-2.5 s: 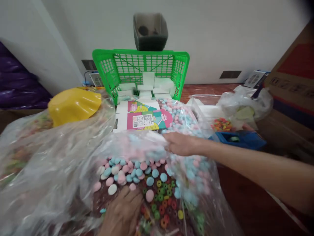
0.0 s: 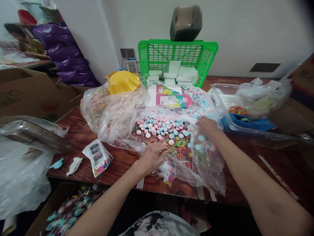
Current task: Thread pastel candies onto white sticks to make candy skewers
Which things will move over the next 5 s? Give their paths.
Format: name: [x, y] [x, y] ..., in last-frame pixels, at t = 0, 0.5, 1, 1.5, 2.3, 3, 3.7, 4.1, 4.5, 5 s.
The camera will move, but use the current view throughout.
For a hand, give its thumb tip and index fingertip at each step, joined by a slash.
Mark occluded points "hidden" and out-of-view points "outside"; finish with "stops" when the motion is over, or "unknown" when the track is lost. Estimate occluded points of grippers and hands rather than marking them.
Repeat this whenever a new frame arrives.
bunch of white sticks: hidden hidden [276, 154] [251, 167] [205, 181] [218, 167] [201, 170] [204, 179] [209, 186] [231, 178]
white skewer stick: hidden hidden hidden hidden [195, 182] [204, 165] [191, 171] [193, 180] [194, 184] [215, 175]
pink candy disc: hidden hidden [167, 156] [181, 162] [191, 170] [204, 163] [191, 170] [193, 177] [194, 181] [216, 176]
blue candy disc: hidden hidden hidden hidden hidden hidden [186, 155] [189, 164] [193, 169] [215, 171]
left hand: [168, 150]/[168, 154] [171, 140]/[171, 143] [171, 155]/[171, 154] [186, 164]/[184, 160] [190, 173]/[197, 171] [175, 138]/[176, 135] [185, 159]/[190, 153] [189, 168]/[194, 165] [194, 175]/[196, 170] [181, 150]/[183, 145]
right hand: [196, 126]/[197, 122] [198, 119]/[200, 116] [253, 150]/[251, 153] [238, 173]/[240, 171] [200, 190]/[198, 194] [205, 172]/[204, 168] [196, 180]/[190, 176] [197, 187]/[192, 182] [197, 193]/[193, 187] [216, 182]/[215, 178]

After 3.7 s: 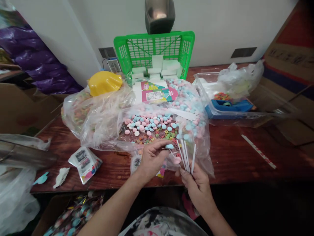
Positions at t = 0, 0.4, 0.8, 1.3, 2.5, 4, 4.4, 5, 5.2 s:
bunch of white sticks: [186, 159] [190, 166] [194, 172] [213, 161] [196, 163] [182, 171] [180, 172] [183, 169] [186, 166]
white skewer stick: [178, 162] [180, 170] [181, 173] [200, 161] [188, 167] [175, 176] [173, 178] [177, 171] [180, 171]
pink candy disc: [177, 161] [179, 168] [180, 171] [200, 162] [188, 167] [175, 176] [174, 179] [177, 173] [180, 174]
blue candy disc: [169, 147] [172, 156] [177, 160] [199, 157] [187, 163] [173, 171] [171, 174] [176, 170] [180, 170]
green candy ring: hidden hidden hidden hidden hidden [165, 158] [163, 167] [174, 161] [177, 159]
left hand: [169, 151]/[173, 144] [173, 160]/[176, 155] [178, 165]/[179, 159] [168, 143]/[170, 138] [166, 141]/[166, 141] [167, 163]/[167, 155] [163, 168]/[165, 164] [174, 167]/[164, 145] [180, 168]/[172, 146]
right hand: [181, 169]/[177, 166] [183, 176]/[179, 172] [183, 181]/[180, 176] [200, 167]/[200, 164] [192, 173]/[188, 170] [180, 182]/[175, 183] [179, 184]/[174, 183] [180, 180]/[176, 177] [181, 176]/[178, 176]

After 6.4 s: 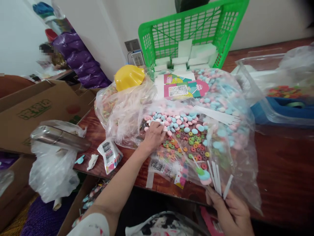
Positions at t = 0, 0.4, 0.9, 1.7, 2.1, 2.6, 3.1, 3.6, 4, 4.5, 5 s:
bunch of white sticks: [217, 180] [214, 181] [217, 187] [227, 224] [226, 224] outside [213, 232] [214, 204] [221, 207] [224, 196] outside
white skewer stick: [206, 179] [203, 180] [206, 184] [209, 214] [207, 216] [206, 224] [197, 216] [201, 200] [205, 201] [213, 198] [279, 201]
pink candy disc: [206, 181] [204, 181] [209, 187] [215, 219] [212, 220] [211, 226] [199, 219] [202, 202] [207, 203] [214, 201] [278, 204]
blue candy disc: [205, 176] [202, 176] [205, 182] [210, 214] [207, 216] [205, 219] [195, 212] [199, 196] [204, 196] [214, 193] [279, 198]
green candy ring: [201, 171] [197, 171] [199, 177] [200, 208] [198, 211] [197, 218] [189, 206] [193, 190] [199, 189] [232, 191] [280, 192]
pink and white candy pair: hidden [167, 130] [177, 166] [180, 202] [179, 205] [183, 218] [179, 199] [189, 183] [195, 183] [210, 192] [283, 185]
left hand: [164, 131]/[165, 131] [170, 134]/[169, 127] [178, 172]/[178, 158] [178, 204]/[182, 193] [178, 202]/[181, 197] [181, 216]/[183, 205] [179, 197]/[182, 192] [189, 184]/[196, 177] [197, 187]/[201, 176] [214, 205]/[223, 190] [176, 136]/[178, 137]
right hand: [210, 191]/[205, 187] [209, 190]/[205, 196] [220, 198]/[208, 188] [229, 226]/[213, 217] [227, 227]/[211, 218] outside/[215, 226] [213, 234]/[200, 221] [207, 215]/[202, 217] [212, 220]/[204, 210] [212, 206]/[207, 197] [266, 203]/[272, 217]

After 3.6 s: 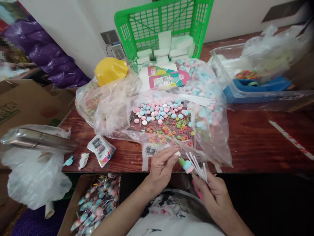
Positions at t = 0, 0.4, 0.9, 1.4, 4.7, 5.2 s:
bunch of white sticks: [198, 168] [203, 169] [206, 160] [262, 153] hidden hidden
white skewer stick: [189, 168] [192, 168] [198, 164] [240, 152] hidden hidden
pink candy disc: [190, 169] [193, 169] [198, 166] [240, 153] hidden hidden
blue candy disc: [187, 165] [191, 164] [198, 160] [240, 149] hidden hidden
green candy ring: [182, 162] [187, 160] [210, 154] [241, 145] hidden hidden
pink and white candy pair: [177, 155] [182, 154] [194, 158] [242, 140] hidden hidden
left hand: [177, 156]/[183, 149] [184, 157]/[187, 148] [197, 166]/[203, 153] [164, 122]/[166, 123] [148, 118]/[149, 117] [153, 123]/[154, 121]
right hand: [194, 177]/[190, 180] [197, 180]/[191, 174] [197, 170]/[193, 165] [232, 155]/[237, 164] unknown

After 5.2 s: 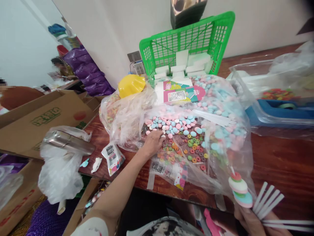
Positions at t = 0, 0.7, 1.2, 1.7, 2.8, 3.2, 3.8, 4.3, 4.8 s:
bunch of white sticks: hidden [245, 206] [231, 201] [233, 206] [229, 207] [229, 198] [224, 202] [218, 201] [216, 194]
white skewer stick: hidden [227, 205] [227, 206] [230, 208] [222, 199] [223, 199] [225, 213] [209, 214] [224, 202]
pink candy disc: hidden [229, 206] [225, 206] [227, 207] [221, 201] [221, 200] [217, 206] [206, 206] [211, 197]
blue candy disc: hidden [227, 206] [230, 209] [235, 210] [223, 199] [227, 199] [224, 212] [210, 213] [224, 201]
green candy ring: hidden [224, 195] [218, 195] [221, 196] [215, 191] [215, 190] [211, 196] [202, 195] hidden
pink and white candy pair: hidden [220, 191] [218, 191] [221, 193] [214, 185] [215, 184] [211, 194] [202, 191] [211, 183]
red candy ring: hidden [216, 177] [206, 175] [208, 177] [203, 174] hidden hidden hidden hidden
blue and white candy pair: hidden [174, 147] [197, 163] [199, 165] [196, 164] [200, 167] [195, 175] [194, 168] [199, 167]
left hand: [164, 137]/[165, 135] [176, 148]/[175, 139] [205, 174]/[197, 159] [209, 177]/[201, 164] [198, 173]/[195, 161] [200, 174]/[205, 169] [202, 168]/[204, 174] [195, 157]/[200, 165] [203, 157]/[205, 165]

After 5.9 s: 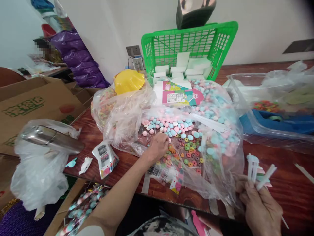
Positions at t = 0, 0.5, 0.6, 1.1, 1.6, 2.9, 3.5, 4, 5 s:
bunch of white sticks: [254, 174] [264, 179] [266, 180] [209, 173] [204, 177] [208, 192] [233, 192] [220, 185] [199, 167]
blue candy disc: hidden hidden hidden [178, 143] [185, 157] [197, 180] [219, 181] [209, 179] [193, 163]
white skewer stick: hidden hidden hidden hidden [195, 171] [200, 192] [220, 185] [210, 181] [196, 169]
left hand: [167, 141]/[169, 142] [168, 134]/[174, 134] [169, 134]/[174, 134] [182, 149]/[180, 140] [189, 163]/[188, 154] [195, 188]/[203, 177] [184, 148]/[191, 149] [184, 150]/[189, 152] [187, 162]/[191, 160]
right hand: [241, 181]/[238, 181] [249, 184]/[242, 186] [249, 184]/[244, 186] [219, 194]/[212, 181] [209, 190]/[202, 190] [204, 205]/[197, 199] [226, 200]/[222, 211] [218, 200]/[214, 207] [203, 180]/[195, 175]

